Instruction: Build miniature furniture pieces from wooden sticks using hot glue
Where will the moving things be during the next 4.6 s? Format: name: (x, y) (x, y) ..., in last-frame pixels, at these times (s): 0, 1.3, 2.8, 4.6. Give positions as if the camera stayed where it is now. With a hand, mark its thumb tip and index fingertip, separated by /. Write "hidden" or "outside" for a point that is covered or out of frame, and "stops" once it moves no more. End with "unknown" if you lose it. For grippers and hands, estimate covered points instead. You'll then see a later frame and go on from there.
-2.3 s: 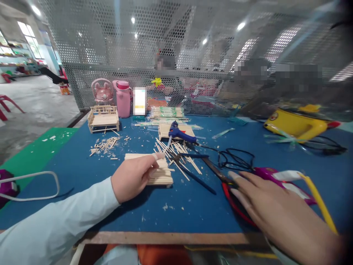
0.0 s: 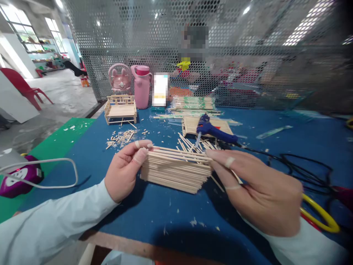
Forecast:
wooden stick platform with legs: (175, 171) (177, 167) (177, 197) (169, 191)
single wooden stick: (179, 152) (178, 157) (181, 157) (145, 152)
left hand: (147, 149)/(152, 145) (151, 155)/(152, 156) (169, 158)/(167, 166) (153, 165)/(151, 158)
right hand: (214, 164)/(203, 157) (206, 158)/(209, 156) (221, 139)/(211, 129) unknown

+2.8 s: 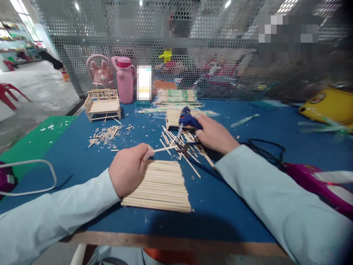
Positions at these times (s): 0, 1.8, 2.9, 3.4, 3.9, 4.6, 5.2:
wooden stick platform with legs: (159, 187) (150, 182) (165, 184) (166, 183) (163, 182) stops
single wooden stick: (162, 149) (127, 147) (133, 144) (133, 144) (131, 143) stops
blue hot glue gun: (189, 121) hidden hidden (197, 138) (227, 113) (189, 123) (189, 123)
left hand: (151, 151)/(151, 159) (134, 159)/(134, 152) (136, 157)/(129, 129) (136, 157)/(128, 128) (136, 157)/(130, 132) (134, 157)/(128, 135) (134, 155)/(131, 135)

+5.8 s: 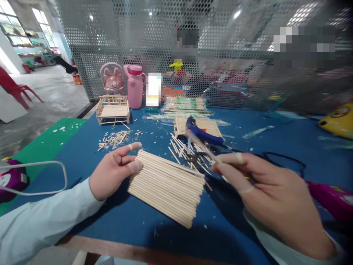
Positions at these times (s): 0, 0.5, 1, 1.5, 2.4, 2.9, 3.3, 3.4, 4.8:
wooden stick platform with legs: (167, 188) (168, 187) (169, 187) (170, 187) (168, 185) (169, 185) (167, 182) (167, 182) (168, 175)
single wooden stick: (206, 151) (175, 159) (172, 161) (172, 162) (170, 160) (173, 161) (169, 158) (170, 158) hidden
left hand: (146, 162)/(142, 145) (146, 164)/(143, 147) (146, 165)/(144, 146) (146, 166)/(144, 145) (145, 166)/(146, 153) (144, 168)/(143, 154) (145, 168)/(142, 153) (145, 168)/(142, 152) (144, 156)/(146, 157)
right hand: (218, 163)/(214, 167) (211, 175)/(205, 177) (206, 173)/(201, 173) (206, 176)/(201, 176) (203, 174)/(197, 174) (212, 168)/(203, 172) (199, 170)/(196, 165) (200, 169)/(196, 164) (198, 164)/(198, 165)

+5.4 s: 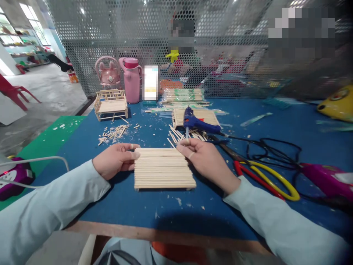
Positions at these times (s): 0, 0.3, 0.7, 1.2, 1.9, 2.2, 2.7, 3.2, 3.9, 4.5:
wooden stick platform with legs: (164, 169) (160, 166) (159, 163) (163, 152) (155, 153) (164, 156) (164, 156) (164, 156) (159, 149) (158, 164)
left hand: (143, 155)/(142, 150) (144, 151)/(139, 146) (138, 144)/(131, 128) (142, 124)/(145, 133) (142, 145)/(139, 124) (162, 179)/(163, 134) (168, 177)/(166, 134) (159, 172)/(162, 133) (150, 153)/(151, 131) (134, 129)/(134, 135)
right hand: (176, 146)/(177, 149) (176, 146)/(175, 153) (192, 143)/(186, 133) (179, 149)/(166, 144) (167, 174)/(158, 143) (199, 132)/(188, 136) (166, 158)/(165, 136) (155, 171)/(159, 138) (181, 147)/(178, 147) (205, 129)/(205, 141)

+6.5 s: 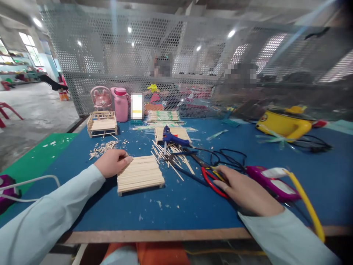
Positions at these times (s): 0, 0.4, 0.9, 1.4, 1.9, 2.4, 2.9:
wooden stick platform with legs: (140, 174) (140, 177) (145, 156) (134, 144) (143, 151) (135, 155) (137, 163)
red and yellow handled scissors: (213, 175) (228, 185) (229, 182) (163, 142) (161, 136) (138, 134) (177, 161)
left hand: (132, 157)/(127, 165) (152, 168)/(146, 158) (144, 169)/(138, 158) (137, 156)/(133, 149) (144, 174)/(141, 157) (136, 163)/(138, 156) (143, 171)/(145, 162)
right hand: (213, 178)/(214, 176) (229, 182)/(217, 172) (213, 183)/(208, 167) (164, 132)/(158, 140) (154, 145)/(155, 136) (136, 148)/(137, 134) (177, 183)/(176, 158)

